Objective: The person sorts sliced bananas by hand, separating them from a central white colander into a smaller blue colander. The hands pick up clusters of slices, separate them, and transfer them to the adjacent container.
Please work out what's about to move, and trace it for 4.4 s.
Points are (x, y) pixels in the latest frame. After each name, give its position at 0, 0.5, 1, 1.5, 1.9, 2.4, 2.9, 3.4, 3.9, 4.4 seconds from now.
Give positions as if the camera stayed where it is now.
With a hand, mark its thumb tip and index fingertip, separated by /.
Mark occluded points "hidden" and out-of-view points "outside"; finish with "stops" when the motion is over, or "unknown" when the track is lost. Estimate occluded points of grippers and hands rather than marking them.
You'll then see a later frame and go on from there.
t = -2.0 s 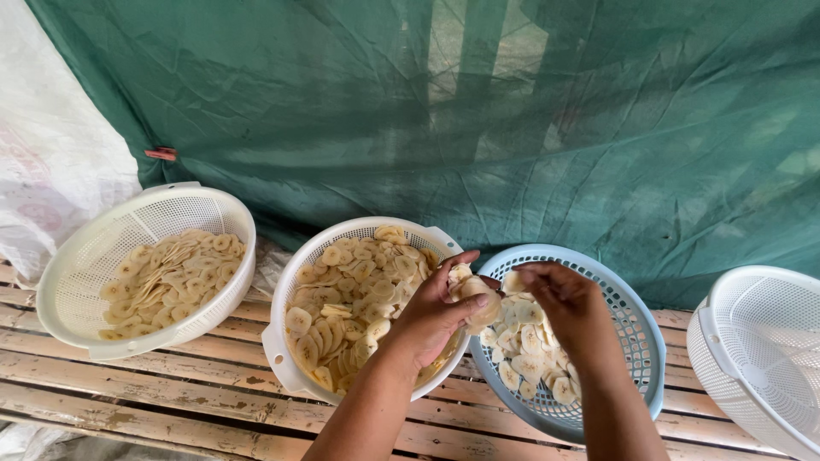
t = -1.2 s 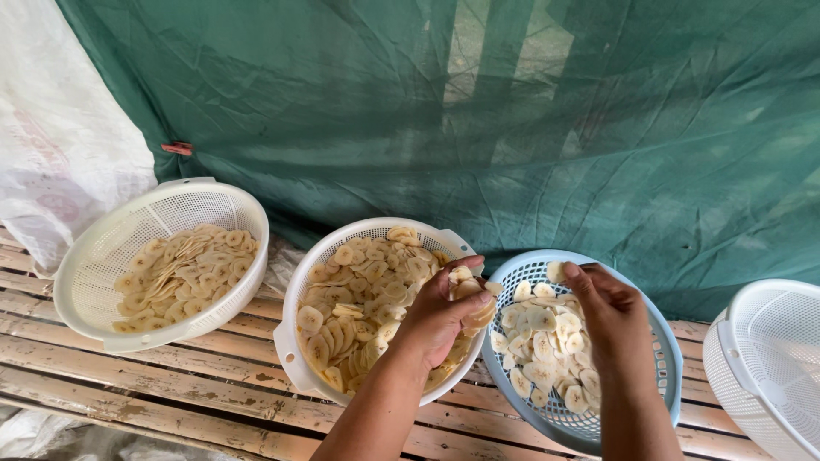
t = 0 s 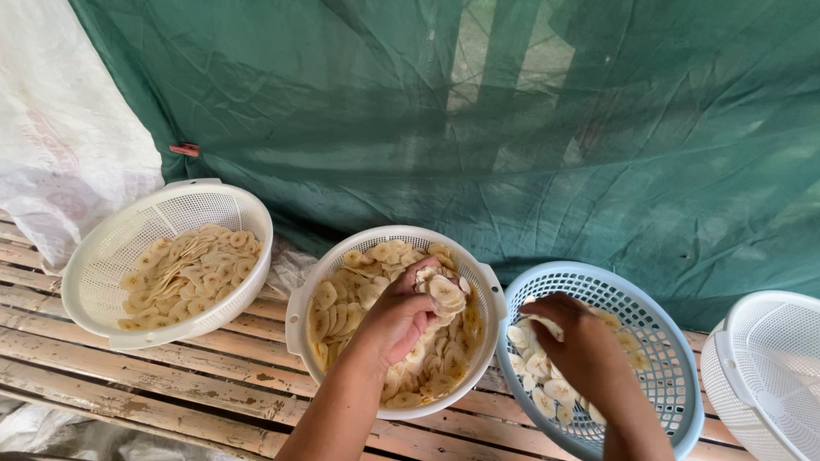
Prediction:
large clump of banana slices: (442, 293) (457, 306) (465, 310) (470, 316) (463, 303) (472, 308) (471, 309) (473, 311) (470, 308) (465, 307)
left hand: (435, 305)/(438, 261) (465, 318)/(460, 275) (467, 319)/(460, 281) (470, 330)/(464, 286) (472, 318)/(459, 271) (474, 322)/(465, 274) (469, 318)/(459, 276) (475, 324)/(467, 281) (465, 315)/(459, 279) (472, 321)/(463, 279)
right hand: (531, 327)/(521, 309) (483, 330)/(475, 302) (509, 321)/(504, 294) (560, 296)/(556, 284) (476, 310)/(491, 285) (498, 315)/(499, 287) (536, 325)/(540, 302) (511, 334)/(498, 302) (515, 331)/(512, 310) (493, 336)/(484, 314)

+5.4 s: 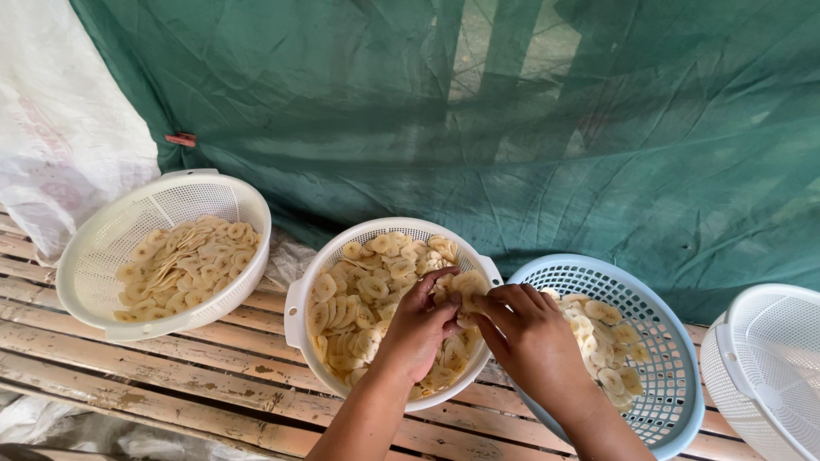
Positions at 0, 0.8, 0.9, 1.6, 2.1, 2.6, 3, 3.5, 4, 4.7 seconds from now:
empty white colander: (771, 373) (771, 373) (771, 373) (771, 373) (771, 373) (771, 373) (771, 373) (771, 373) (781, 317) (780, 363)
large clump of banana slices: (463, 295) (466, 300) (467, 301) (467, 300) (492, 289) (484, 289) (479, 290) (476, 289) (481, 288) (518, 291)
left hand: (455, 298)/(459, 276) (452, 292)/(457, 285) (454, 294)/(460, 286) (469, 293)/(470, 284) (487, 297)/(489, 275) (476, 289)/(484, 280) (472, 293)/(481, 279) (462, 284)/(470, 272) (468, 288)/(474, 277) (510, 285)/(522, 274)
right hand: (483, 324)/(479, 302) (535, 299)/(540, 283) (500, 311)/(507, 288) (488, 301)/(485, 290) (529, 301)/(527, 286) (506, 311)/(515, 287) (500, 304)/(502, 287) (590, 314)/(599, 291) (725, 369)/(726, 347) (725, 386)/(721, 383)

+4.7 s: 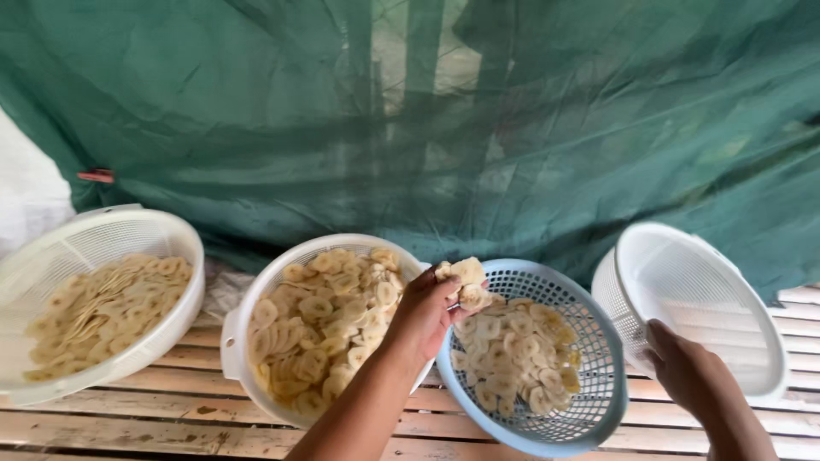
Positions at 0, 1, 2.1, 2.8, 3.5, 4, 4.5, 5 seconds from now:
large clump of banana slices: (465, 282) (467, 289) (443, 286) (441, 288) (438, 280) (439, 277) (444, 284) (439, 286)
left hand: (456, 276)/(466, 265) (461, 287)/(473, 283) (438, 287)/(445, 281) (441, 295)/(448, 277) (445, 293)/(443, 271) (443, 292)/(444, 268) (447, 298)/(456, 281) (454, 294)/(456, 283)
right hand: (654, 342)/(651, 339) (541, 307)/(543, 283) (464, 309)/(466, 291) (459, 307)/(462, 296) (507, 309)/(487, 294) (481, 300)/(482, 288) (466, 303)/(459, 284) (472, 296)/(465, 279)

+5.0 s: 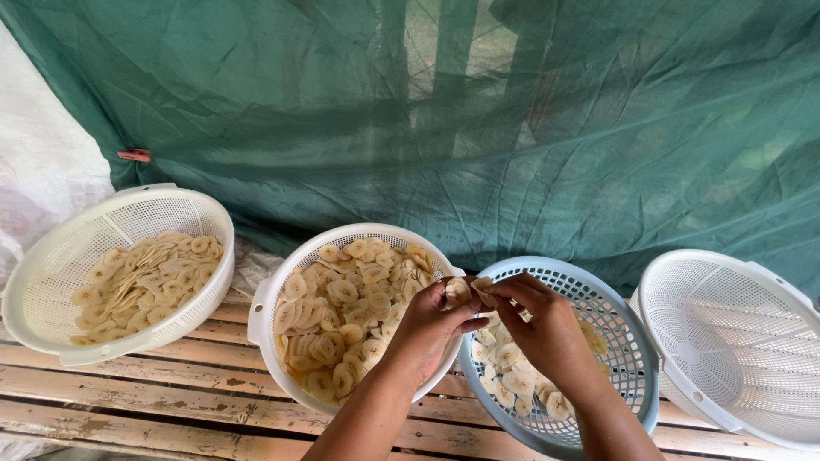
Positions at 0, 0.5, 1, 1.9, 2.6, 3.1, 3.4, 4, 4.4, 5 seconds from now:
left hand: (477, 300)/(480, 289) (466, 294)/(468, 285) (460, 284)/(479, 283) (455, 280)/(466, 275) (470, 290)/(475, 282) (469, 294)/(475, 278) (467, 294)/(473, 278) (457, 291)/(467, 270) (471, 300)/(479, 280) (476, 305)/(481, 282)
right hand: (497, 303)/(490, 286) (521, 299)/(521, 282) (522, 294)/(521, 289) (497, 320)/(500, 313) (495, 306)/(495, 287) (484, 303)/(494, 288) (480, 304)/(486, 292) (515, 297)/(516, 284) (489, 316)/(481, 294) (489, 317)/(484, 300)

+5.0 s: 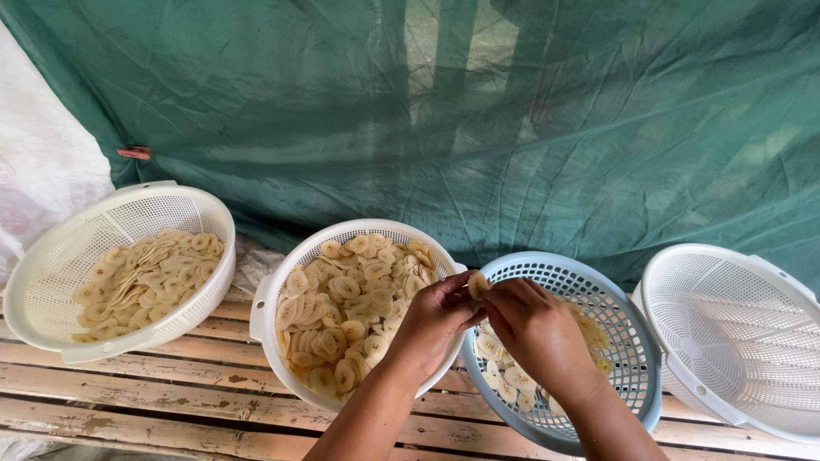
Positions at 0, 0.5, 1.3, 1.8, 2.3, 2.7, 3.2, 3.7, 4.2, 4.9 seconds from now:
large clump of banana slices: (477, 286) (485, 291) (491, 294) (508, 312) (468, 290) (449, 269) hidden hidden hidden hidden
small stack of banana slices: hidden hidden hidden hidden hidden hidden (396, 301) (414, 265) (480, 301) (475, 301)
left hand: (478, 301)/(482, 278) (484, 300)/(491, 290) (481, 298)/(491, 295) (502, 315)/(505, 307) (460, 281)/(465, 279) (462, 278)/(459, 271) (374, 321)/(398, 290) (413, 268)/(425, 253) (475, 318)/(488, 282) (459, 302)/(472, 289)
right hand: (491, 312)/(486, 295) (504, 300)/(502, 289) (537, 292)/(536, 280) (522, 312)/(515, 289) (532, 304)/(522, 287) (533, 307)/(523, 297) (558, 309)/(562, 281) (534, 310)/(534, 286) (482, 302)/(492, 285) (512, 300)/(510, 287)

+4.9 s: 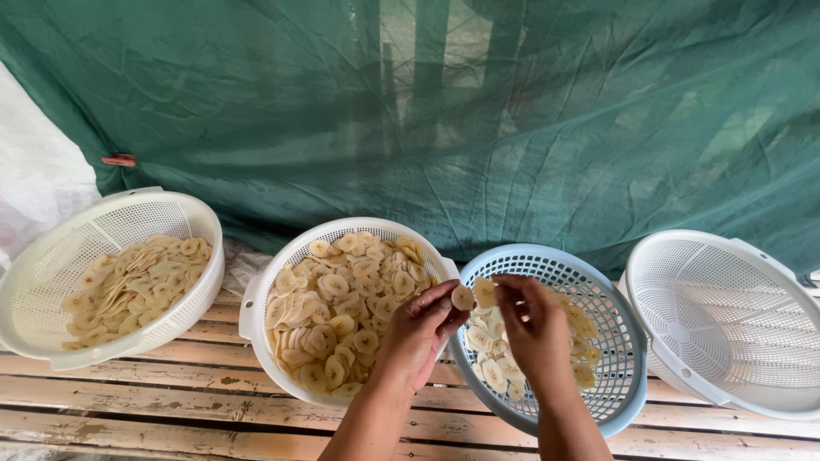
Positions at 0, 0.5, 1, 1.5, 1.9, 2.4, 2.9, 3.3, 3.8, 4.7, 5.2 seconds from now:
cluster of banana slices: hidden hidden hidden hidden (345, 363) (345, 349) (435, 285) (469, 302) stops
left hand: (447, 298)/(460, 285) (458, 309)/(460, 284) (463, 312)/(460, 291) (347, 342)/(350, 327) (346, 382)/(347, 346) (353, 352)/(357, 331) (430, 279)/(433, 263) (459, 290)/(468, 284) stops
right hand: (497, 294)/(496, 281) (462, 311)/(468, 293) (475, 309)/(472, 290) (522, 285)/(516, 274) (515, 289)/(507, 279) (510, 292)/(503, 282) (480, 305)/(481, 278) (492, 300)/(491, 277) (477, 312)/(483, 303) (489, 310)/(493, 300) (532, 291)/(533, 284)

